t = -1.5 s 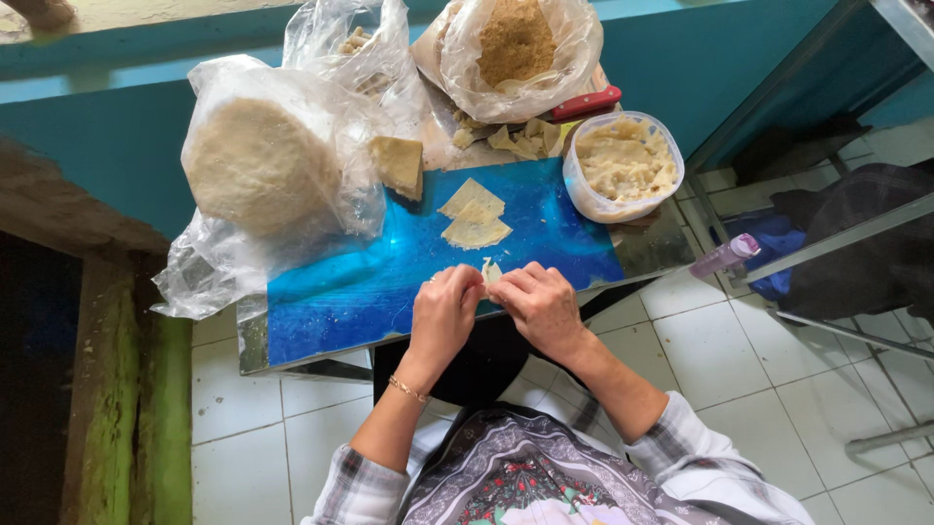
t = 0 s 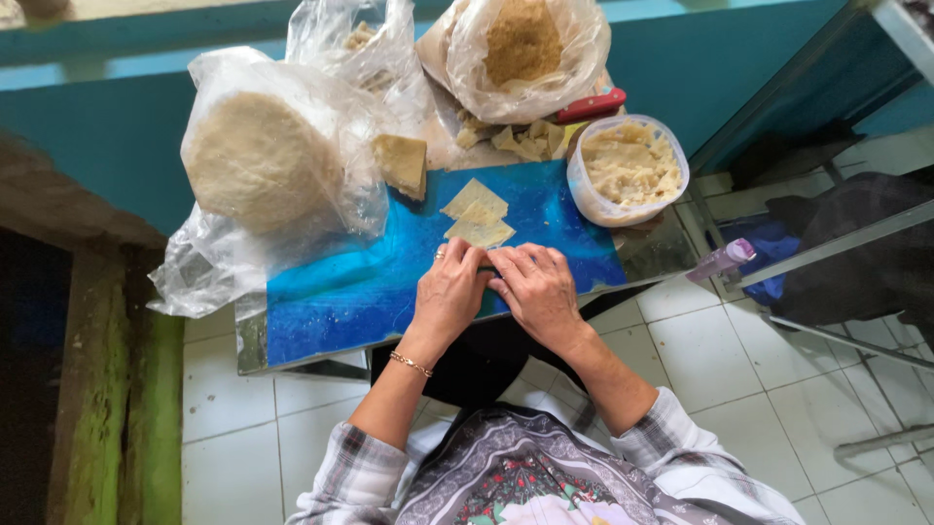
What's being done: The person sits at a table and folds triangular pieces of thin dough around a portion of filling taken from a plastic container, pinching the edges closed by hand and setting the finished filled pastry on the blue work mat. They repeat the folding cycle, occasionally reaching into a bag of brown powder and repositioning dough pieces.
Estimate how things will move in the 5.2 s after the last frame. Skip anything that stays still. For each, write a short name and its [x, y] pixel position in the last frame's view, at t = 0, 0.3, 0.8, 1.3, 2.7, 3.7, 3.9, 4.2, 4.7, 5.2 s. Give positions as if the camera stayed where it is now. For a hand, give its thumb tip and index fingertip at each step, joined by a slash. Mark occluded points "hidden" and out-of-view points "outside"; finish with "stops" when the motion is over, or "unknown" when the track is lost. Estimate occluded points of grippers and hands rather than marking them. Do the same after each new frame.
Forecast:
small rolled filled pastry: [486, 267] [442, 220] outside hidden hidden hidden hidden hidden hidden hidden
triangular thin dough piece: [479, 229] [479, 229] [479, 229] [479, 226] [448, 267] stops
left hand: [487, 271]/[481, 264] [442, 235]/[444, 231] [433, 249]/[432, 244] [459, 234]/[447, 233] [429, 300]/[431, 282] stops
right hand: [494, 282]/[493, 253] [454, 218]/[453, 209] [379, 21]/[363, 10] [499, 230]/[509, 224] [482, 263]/[451, 247] [617, 216]/[611, 203] [501, 249]/[495, 241] [467, 268]/[445, 247] [600, 222]/[607, 187] [563, 85]/[567, 77]

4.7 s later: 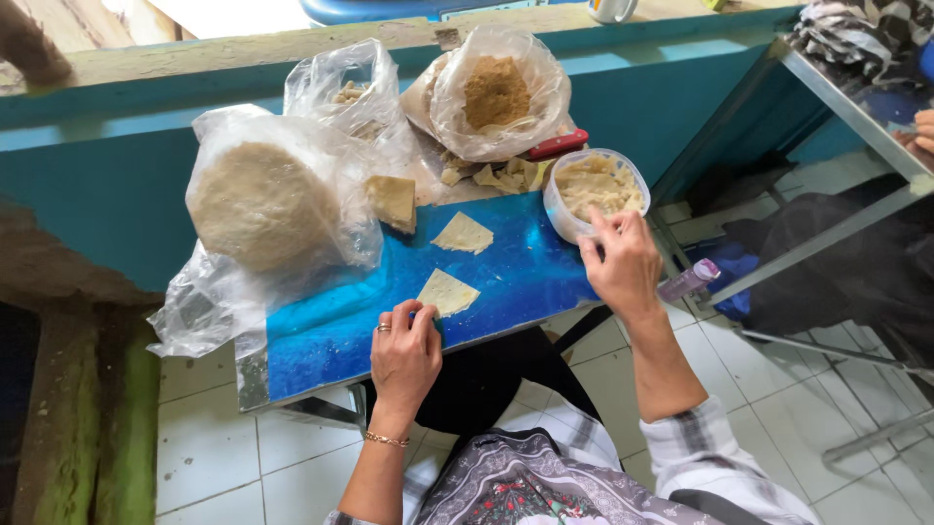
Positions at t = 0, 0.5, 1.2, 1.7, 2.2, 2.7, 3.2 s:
small pale plastic spoon: hidden hidden [482, 121] [481, 155] [451, 287] [445, 293] [493, 110]
left hand: [429, 325]/[431, 310] [428, 325]/[433, 310] [427, 323]/[428, 311] [422, 327]/[423, 313] [423, 321]/[425, 308] [419, 322]/[423, 305] [413, 316]/[404, 309]
right hand: [580, 243]/[583, 212] [537, 128]/[540, 121] [499, 108]/[497, 109] [507, 150]/[505, 154] [470, 280]/[466, 274] [480, 296]/[458, 280] [507, 107]/[506, 99]

